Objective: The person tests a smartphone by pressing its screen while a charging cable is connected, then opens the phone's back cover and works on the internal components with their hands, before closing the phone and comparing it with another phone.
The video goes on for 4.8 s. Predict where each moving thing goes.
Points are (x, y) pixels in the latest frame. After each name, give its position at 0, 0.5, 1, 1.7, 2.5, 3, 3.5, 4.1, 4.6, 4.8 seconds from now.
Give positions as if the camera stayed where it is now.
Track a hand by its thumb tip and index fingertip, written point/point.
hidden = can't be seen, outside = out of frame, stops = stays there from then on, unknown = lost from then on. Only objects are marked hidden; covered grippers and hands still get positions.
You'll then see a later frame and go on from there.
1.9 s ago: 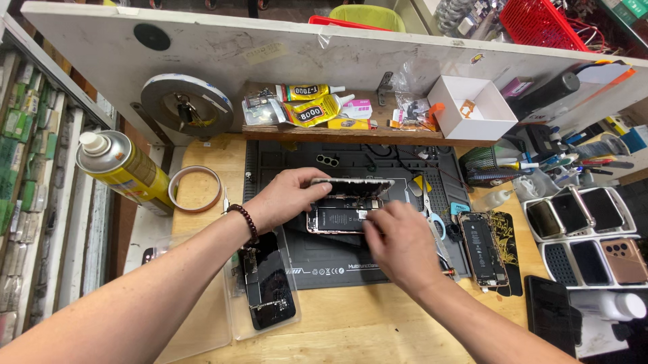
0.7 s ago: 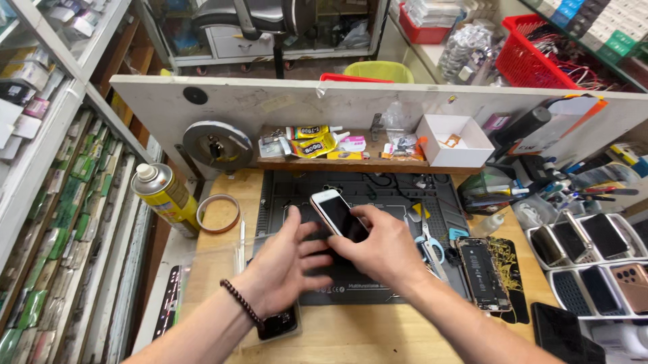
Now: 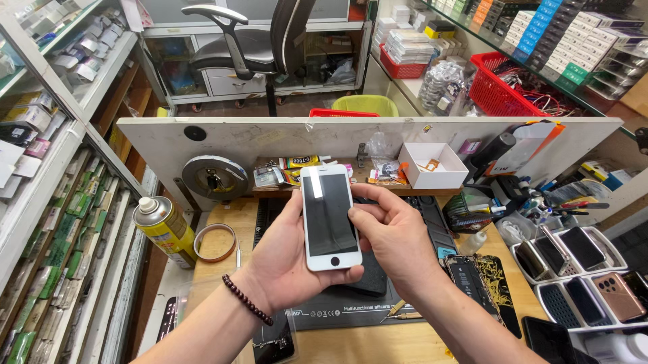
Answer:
white-front smartphone: (329, 217) (335, 225) (344, 228) (348, 238) (350, 236) (351, 239) (346, 241) (348, 244) (359, 239) (358, 240)
left hand: (301, 183)/(351, 198) (305, 188)/(360, 210) (321, 190)/(366, 215) (326, 200)/(376, 227) (328, 199)/(375, 226) (336, 204)/(376, 228) (331, 204)/(378, 232) (330, 208)/(376, 240) (337, 202)/(387, 231) (334, 204)/(389, 236)
right hand: (352, 212)/(348, 191) (360, 220)/(353, 196) (368, 225)/(360, 203) (372, 237)/(366, 214) (375, 234)/(368, 214) (371, 241)/(367, 218) (360, 248)/(360, 220) (360, 257)/(360, 225) (371, 259)/(369, 219) (367, 258)/(368, 219)

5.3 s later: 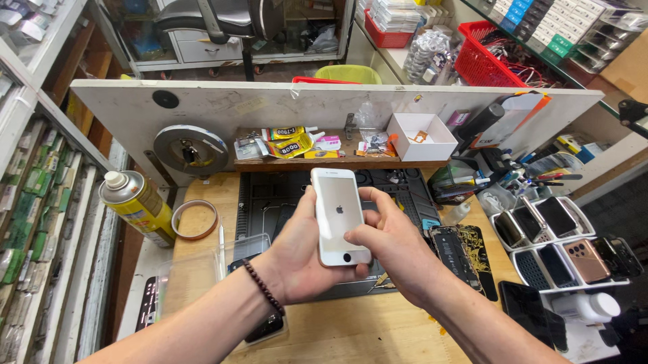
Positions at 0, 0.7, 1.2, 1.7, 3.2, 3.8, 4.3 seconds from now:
white-front smartphone: (340, 215) (338, 234) (332, 239) (308, 242) stops
gold-back iPhone with exposed internals: (453, 255) (453, 255) (453, 255) (445, 245) (440, 217) (435, 216) (426, 216)
left hand: (319, 178)/(370, 204) (323, 213)/(345, 224) (328, 234)/(336, 234) (309, 234)/(310, 228) stops
right hand: (346, 232)/(348, 195) (326, 264)/(345, 219) (319, 268)/(340, 223) (424, 261)/(451, 227) (475, 218)/(418, 200) (470, 213)/(411, 198) (459, 211)/(400, 200)

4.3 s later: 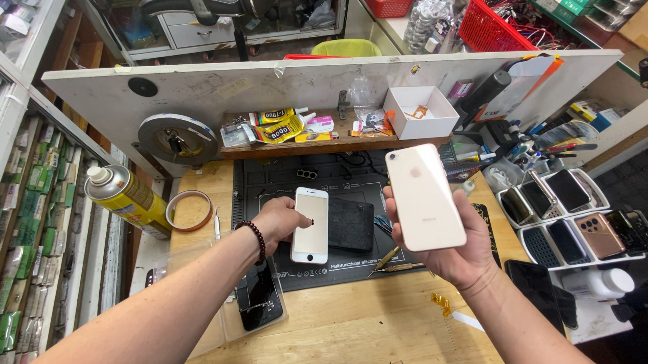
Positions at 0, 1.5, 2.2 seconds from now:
gold-back iPhone with exposed internals: (424, 197) (420, 199) (399, 198)
right hand: (461, 189)/(399, 180) (458, 193)/(399, 183) (425, 197)/(384, 183)

